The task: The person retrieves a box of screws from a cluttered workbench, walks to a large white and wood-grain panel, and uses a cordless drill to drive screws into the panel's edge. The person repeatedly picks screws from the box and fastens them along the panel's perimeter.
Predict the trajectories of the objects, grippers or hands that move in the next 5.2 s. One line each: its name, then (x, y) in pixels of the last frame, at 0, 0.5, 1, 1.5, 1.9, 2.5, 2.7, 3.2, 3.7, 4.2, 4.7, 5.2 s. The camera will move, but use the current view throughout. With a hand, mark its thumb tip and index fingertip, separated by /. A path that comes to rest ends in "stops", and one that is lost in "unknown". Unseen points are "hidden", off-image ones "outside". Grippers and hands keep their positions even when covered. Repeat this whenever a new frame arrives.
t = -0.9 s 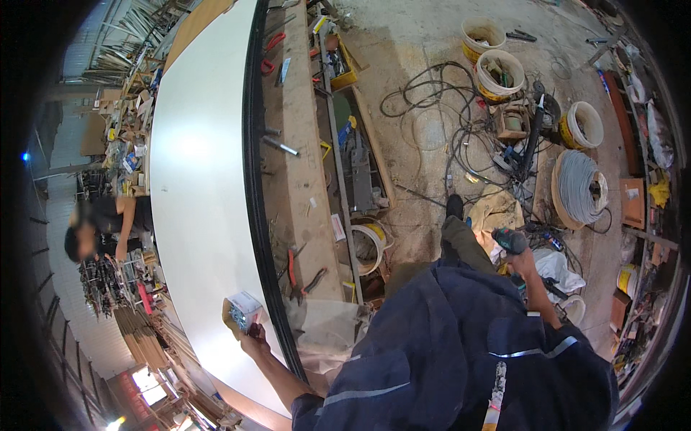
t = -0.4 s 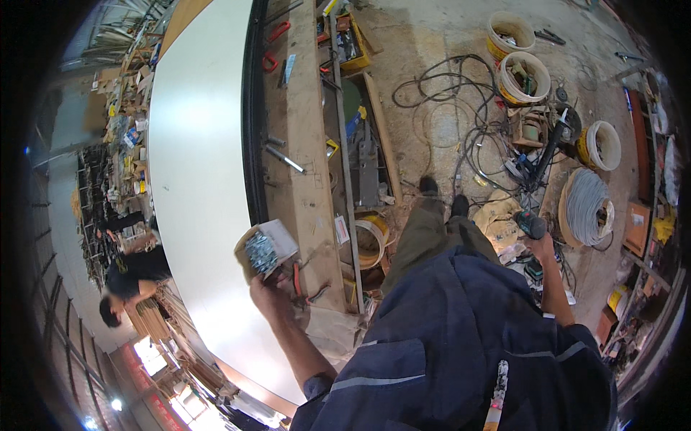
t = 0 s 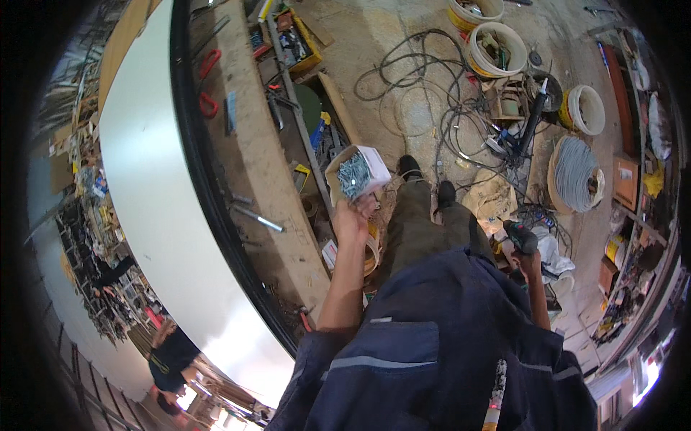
small cardboard box of screws: (357, 173) (285, 145) (286, 143) (286, 142) (287, 141) (287, 141) (287, 141) hidden hidden hidden hidden hidden
green and black cordless drill: (521, 239) (510, 245) (493, 141) (330, 54) (143, 154) (155, 172) (146, 159) stops
left hand: (341, 199)/(350, 194) (288, 163)/(299, 155) (444, 161)/(435, 144) (355, 126)/(321, 106) (169, 173)/(165, 180) (167, 168)/(157, 175) (237, 53)/(231, 55) outside unknown
right hand: (515, 254)/(515, 248) (503, 263)/(506, 254) (486, 166)/(492, 149) (382, 95)/(378, 66) (486, 111)/(484, 110) (501, 67)/(498, 71) (497, 61)/(494, 65) (477, 36)/(479, 41) outside outside outside outside

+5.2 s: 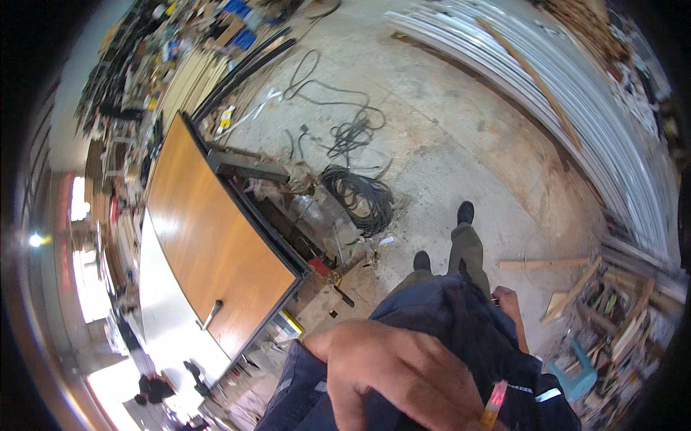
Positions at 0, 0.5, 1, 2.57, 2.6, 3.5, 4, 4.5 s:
long black rubber strip: (350, 134) (350, 134) (350, 134) (343, 133) (342, 135) (350, 146) (309, 125) (288, 91)
lit cigarette: (494, 403) (350, 166) hidden hidden hidden hidden hidden hidden
left hand: outside/(474, 421) (360, 162)/(347, 148) (212, 173)/(208, 183) (216, 252)/(227, 269) (216, 252)/(227, 270) (211, 254)/(220, 270) unknown
right hand: (495, 292)/(495, 297) (506, 181)/(504, 182) (440, 113)/(441, 115) (343, 129)/(345, 130) (342, 131)/(343, 133) (338, 155)/(339, 152) (304, 118)/(304, 119) (323, 79)/(312, 91)

